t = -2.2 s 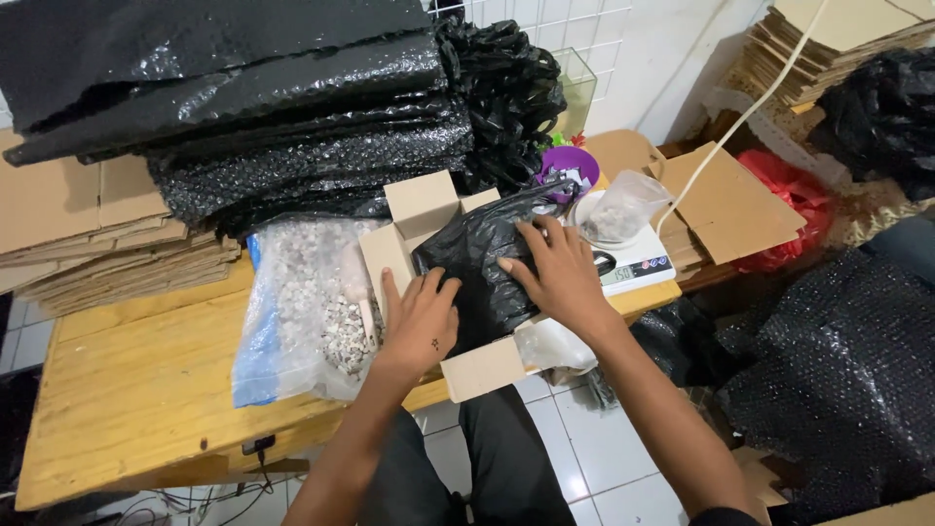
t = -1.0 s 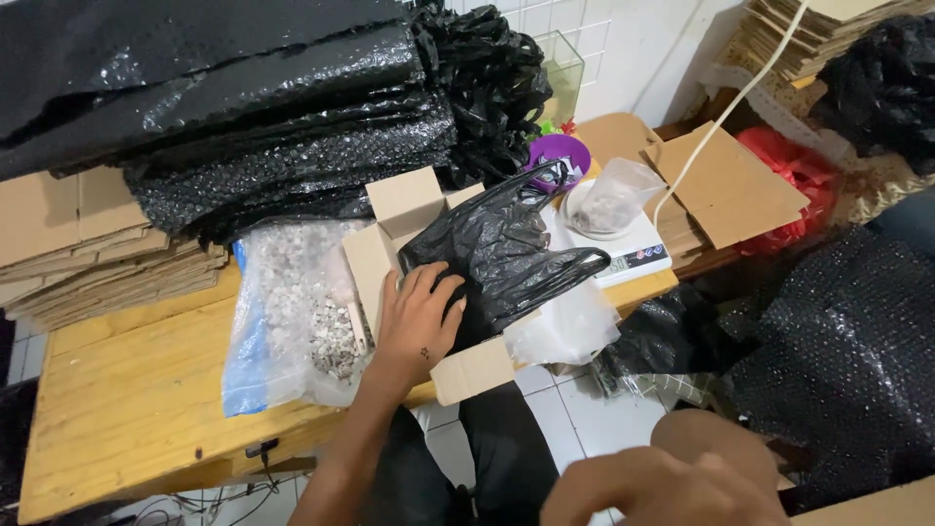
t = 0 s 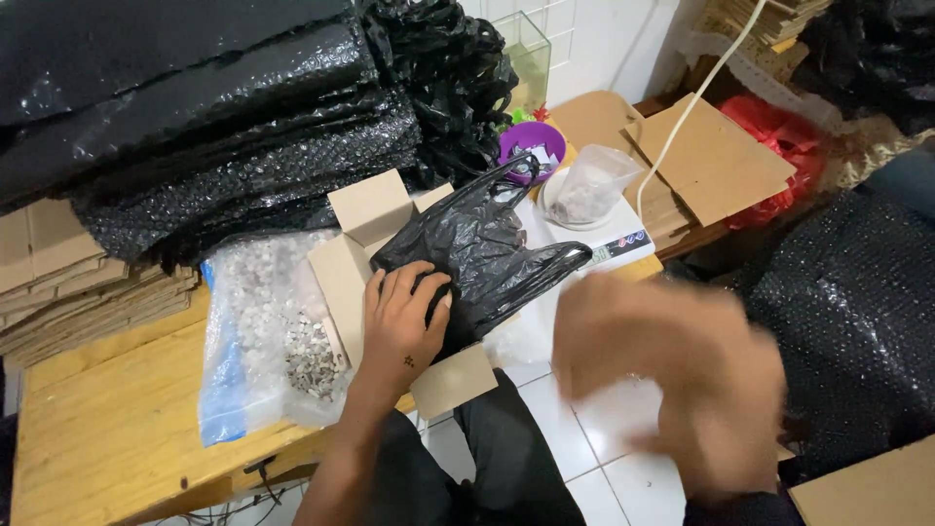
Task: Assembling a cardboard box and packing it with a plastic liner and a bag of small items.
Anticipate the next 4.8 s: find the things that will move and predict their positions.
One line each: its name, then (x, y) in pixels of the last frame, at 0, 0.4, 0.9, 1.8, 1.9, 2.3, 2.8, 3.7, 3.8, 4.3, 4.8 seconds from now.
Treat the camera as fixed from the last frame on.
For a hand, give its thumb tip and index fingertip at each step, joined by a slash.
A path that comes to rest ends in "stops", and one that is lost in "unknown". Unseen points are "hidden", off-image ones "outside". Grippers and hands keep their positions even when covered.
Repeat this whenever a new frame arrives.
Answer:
black plastic carrier bag: (470, 257) (473, 254) (482, 238) stops
small clear bag of pebbles: (592, 187) (592, 187) (598, 191) (592, 188) (592, 188) (593, 191) (586, 194) (590, 179) (590, 180) (597, 167) (604, 166)
left hand: (444, 297)/(446, 281) (488, 269)/(494, 253) (584, 173)/(566, 153) (561, 171)/(558, 157) (562, 175)/(556, 155) (566, 176)/(572, 159) (583, 161)/(585, 163) (569, 124)/(581, 95) (564, 119)/(578, 92) (571, 112)/(580, 109) (558, 107)/(569, 110)
right hand: (634, 373)/(571, 387) (615, 158)/(629, 140) (621, 169)/(618, 158) (610, 172)/(613, 155) (609, 173)/(615, 152) (605, 174)/(610, 148) (620, 160)/(612, 156) (629, 138)/(629, 121) (634, 132)/(633, 117) (646, 101)/(661, 98) (663, 98)/(661, 94)

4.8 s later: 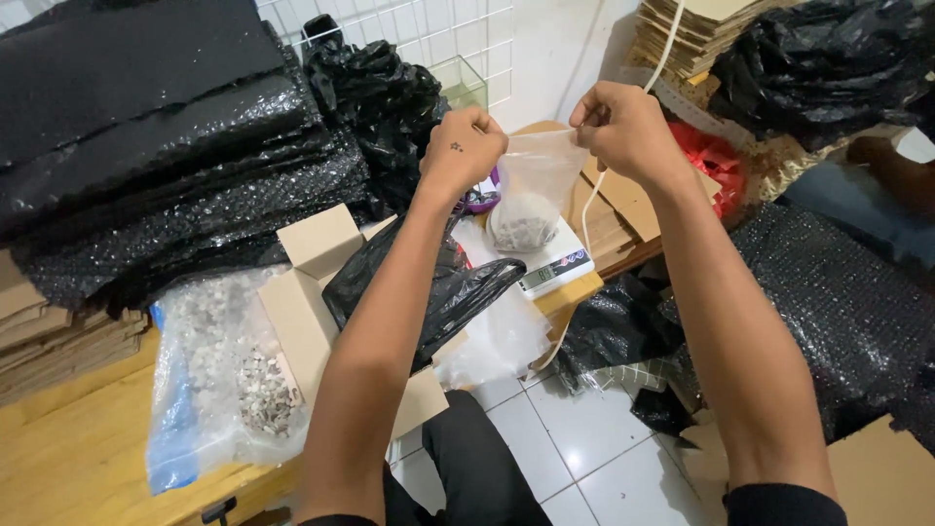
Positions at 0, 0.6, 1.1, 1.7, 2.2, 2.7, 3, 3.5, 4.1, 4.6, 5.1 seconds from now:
small clear bag of pebbles: (530, 196) (529, 195) (531, 191) (478, 139) (265, 328) (191, 395) (174, 403) (216, 379) (255, 337) (283, 314) (301, 315)
left hand: (484, 146)/(494, 148) (488, 141)/(503, 145) (488, 130)/(499, 125) (343, 163)/(329, 105) (233, 372)/(243, 299) (146, 396)/(189, 383) (114, 415)/(166, 399) (138, 406)/(178, 400) (180, 342)/(208, 316) (317, 349)/(277, 318) (296, 421)/(289, 404)
right hand: (578, 133)/(575, 130) (565, 136)/(578, 122) (569, 132)/(576, 131) (515, 27)/(528, 30) (287, 225)/(296, 211) (177, 316)/(171, 279) (187, 319)/(179, 265) (254, 364)/(235, 324) (265, 312)/(278, 324) (295, 287)/(301, 302) (313, 290)/(316, 301)

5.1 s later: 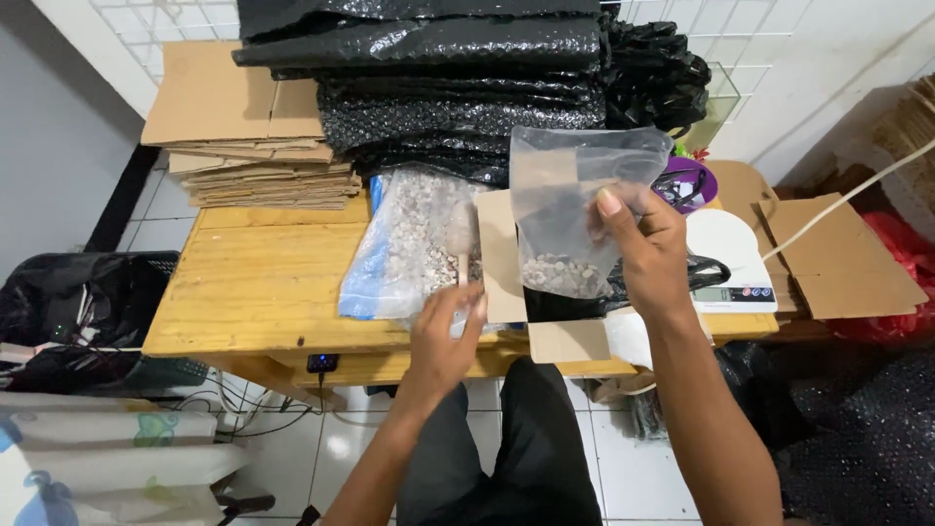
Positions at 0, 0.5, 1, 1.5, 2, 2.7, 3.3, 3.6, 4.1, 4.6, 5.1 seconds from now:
small clear bag of pebbles: (573, 213) (560, 245) (558, 245) (548, 223) (546, 183) (571, 175) (593, 197) (578, 210) (548, 242) (533, 241) (520, 228)
left hand: (485, 307)/(481, 292) (499, 463)/(501, 462) (504, 509)/(505, 487) (504, 492)/(495, 500) (506, 519)/(511, 515) (506, 515)/(516, 505) (450, 339)/(453, 330) (440, 343)/(437, 324) (470, 333)/(470, 312) (488, 226)/(507, 238) (473, 212)/(493, 201)
right hand: (602, 195)/(587, 209) (598, 219)/(585, 234) (592, 219)/(579, 234) (580, 194)/(569, 217) (561, 174)/(556, 188) (596, 157)/(585, 173) (633, 168)/(613, 187) (615, 179)/(597, 198) (578, 208)/(567, 227) (561, 220)/(563, 227) (554, 192)/(543, 200)

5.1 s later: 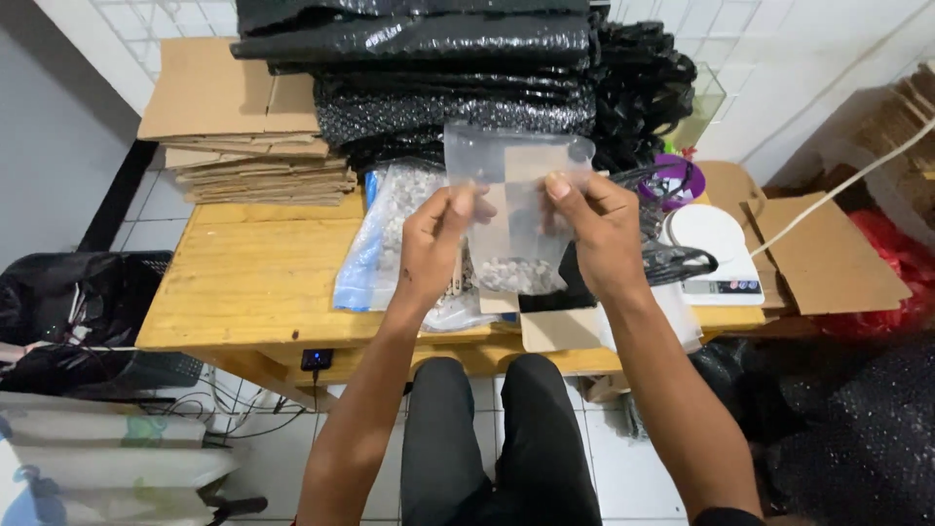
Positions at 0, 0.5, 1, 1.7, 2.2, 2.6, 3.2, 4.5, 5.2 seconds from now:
small clear bag of pebbles: (516, 212) (538, 200) (534, 201) (511, 228) (513, 250) (517, 253) (518, 245) (500, 246) (503, 262)
left hand: (470, 196)/(489, 187) (512, 226)/(505, 269) (492, 223)/(518, 241) (469, 214)/(489, 233) (488, 214)/(496, 237) (481, 215)/(507, 230) (506, 241)/(507, 206) (474, 204)/(492, 200) (491, 242)/(494, 236)
right hand: (549, 175)/(538, 184) (585, 147)/(557, 170) (595, 146)/(582, 139) (549, 227)/(569, 189) (540, 251)/(539, 221) (553, 235)/(549, 238) (562, 208)/(552, 224) (509, 280)/(510, 240) (525, 244)/(535, 229)

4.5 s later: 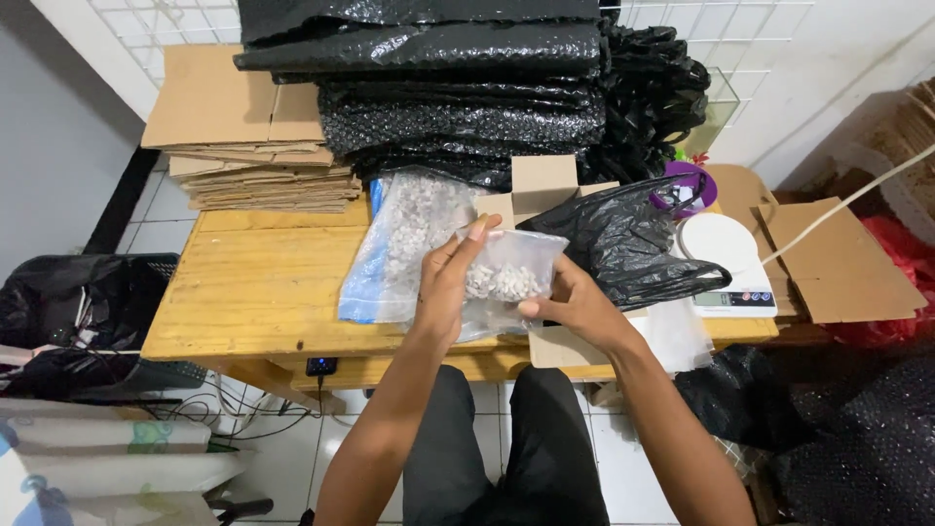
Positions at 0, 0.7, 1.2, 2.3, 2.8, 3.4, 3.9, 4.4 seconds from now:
left hand: (484, 226)/(502, 221) (500, 262)/(503, 255) (491, 265)/(488, 250) (497, 266)/(484, 230) (516, 320)/(488, 236) (489, 277)/(492, 238) (490, 266)/(495, 249) (480, 259)/(471, 246)
right hand: (518, 302)/(520, 260) (535, 264)/(545, 246) (544, 281)/(530, 260) (525, 274)/(522, 280) (526, 259)/(526, 277) (531, 266)/(556, 232) (543, 274)/(553, 235) (540, 254)/(557, 235)

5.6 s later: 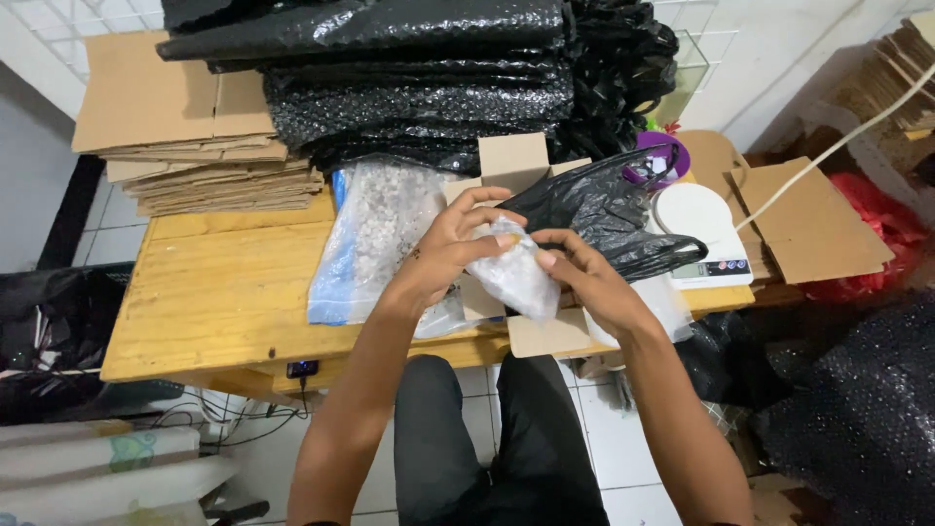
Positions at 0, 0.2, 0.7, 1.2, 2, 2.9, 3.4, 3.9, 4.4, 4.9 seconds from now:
black plastic carrier bag: (599, 219) (599, 219) (599, 219) (568, 222) (555, 219) (558, 208) (566, 224) (574, 228) (596, 240) (591, 263)
small clear bag of pebbles: (514, 270) (530, 281) (557, 259) (733, 191) (669, 240) (631, 241) (615, 244) (626, 281) hidden hidden
left hand: (514, 241)/(512, 195) (544, 253)/(551, 205) (581, 219)/(577, 177) (690, 223)/(687, 205) (613, 275)/(621, 263) (587, 244)/(563, 253) (590, 272)/(557, 275) (626, 310)/(607, 294) (668, 372)/(666, 341) (647, 379)/(672, 318)
right hand: (543, 256)/(536, 240) (557, 259)/(526, 250) (557, 270)/(547, 256) (718, 189)/(716, 178) (675, 242)/(664, 244) (640, 240)/(636, 246) (604, 249)/(630, 258) (602, 263)/(631, 280) (616, 268)/(625, 267) (629, 297)/(630, 284)

